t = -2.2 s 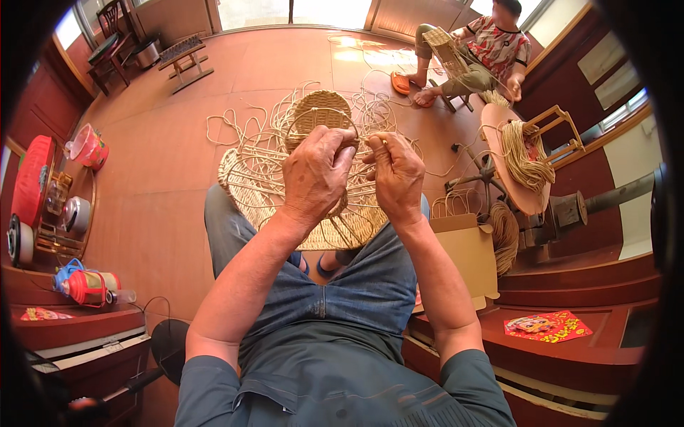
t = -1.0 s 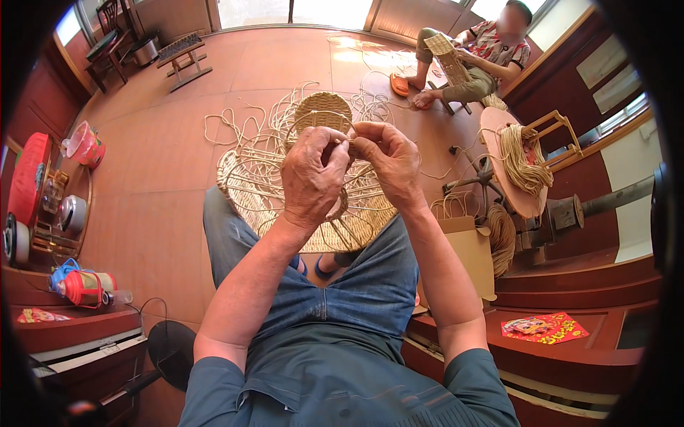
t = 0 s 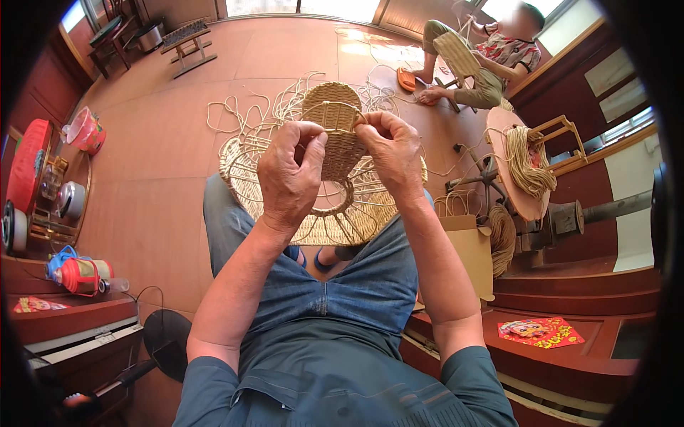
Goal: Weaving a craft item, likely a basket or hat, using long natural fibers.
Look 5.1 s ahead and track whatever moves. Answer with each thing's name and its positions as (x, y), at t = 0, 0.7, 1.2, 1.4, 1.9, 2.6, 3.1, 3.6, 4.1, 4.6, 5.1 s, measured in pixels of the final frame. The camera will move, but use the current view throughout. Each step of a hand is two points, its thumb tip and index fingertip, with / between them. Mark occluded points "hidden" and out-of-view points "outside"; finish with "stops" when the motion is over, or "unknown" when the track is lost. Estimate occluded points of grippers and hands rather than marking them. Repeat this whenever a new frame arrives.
left hand: (321, 137)/(318, 134) (335, 131)/(336, 122) (332, 129)/(336, 124) (331, 129)/(332, 124) (336, 120)/(335, 114) (325, 149)/(336, 130) (326, 137)/(329, 129) (327, 138)/(329, 129) (326, 137)/(327, 130) (330, 139)/(338, 127) (325, 140)/(334, 129)
right hand: (360, 126)/(358, 124) (356, 125)/(352, 127) (351, 132)/(348, 127) (347, 136)/(345, 129) (343, 135)/(345, 137) (345, 131)/(345, 132) (344, 130)/(338, 133) (341, 131)/(340, 138) (339, 129)/(336, 135) (341, 129)/(338, 134) (333, 131)/(331, 136)

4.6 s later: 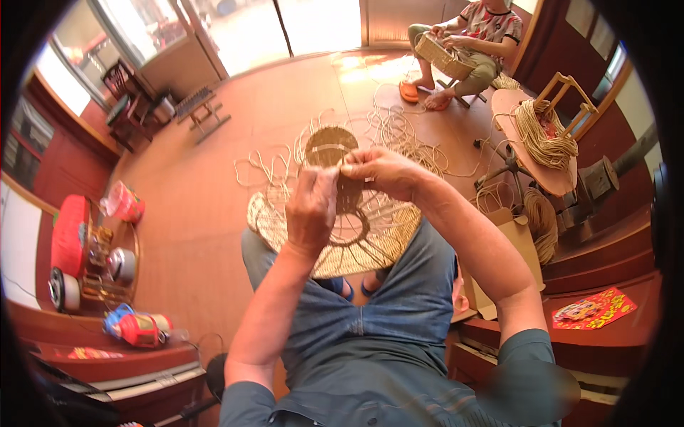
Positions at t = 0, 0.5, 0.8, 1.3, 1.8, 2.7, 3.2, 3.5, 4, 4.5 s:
partly woven straw basket with wire frame: (337, 211) (340, 211) (340, 212) (340, 214) (341, 213) (336, 212) (337, 215) (342, 212) (346, 210) (331, 150)
left hand: (333, 179)/(335, 167) (329, 181)/(334, 169) (326, 179)/(330, 171) (325, 174)/(320, 169) (325, 177)/(323, 166) (300, 184)/(305, 176) (263, 194)/(261, 192) (306, 159)/(304, 145) (363, 186)/(351, 175) (267, 123)/(276, 135)
right hand: (342, 166)/(341, 171) (336, 169)/(337, 174) (329, 171)/(331, 172) (325, 168)/(327, 173) (329, 173)/(329, 175) (325, 168)/(324, 167) (333, 167)/(336, 169) (331, 173)/(341, 164) (412, 215)/(413, 197) (392, 237)/(396, 218)

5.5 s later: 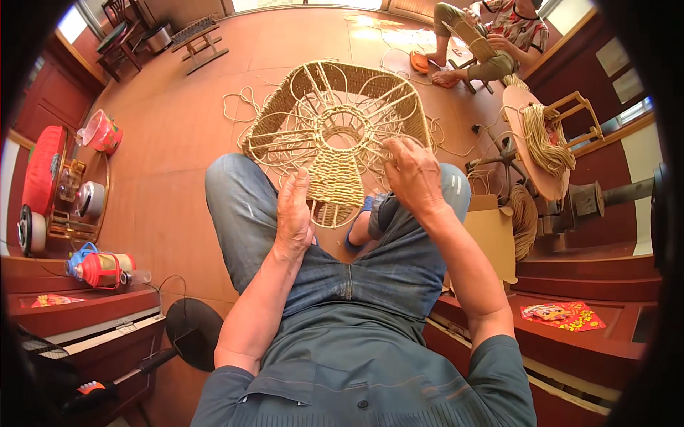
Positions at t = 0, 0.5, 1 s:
partly woven straw basket with wire frame: (341, 132) (342, 150) (341, 158)
left hand: (301, 169)/(318, 167) (318, 193)/(334, 192) (312, 201)/(327, 208)
right hand: (388, 162)/(387, 147) (400, 164)/(390, 148) (391, 180)/(385, 166)

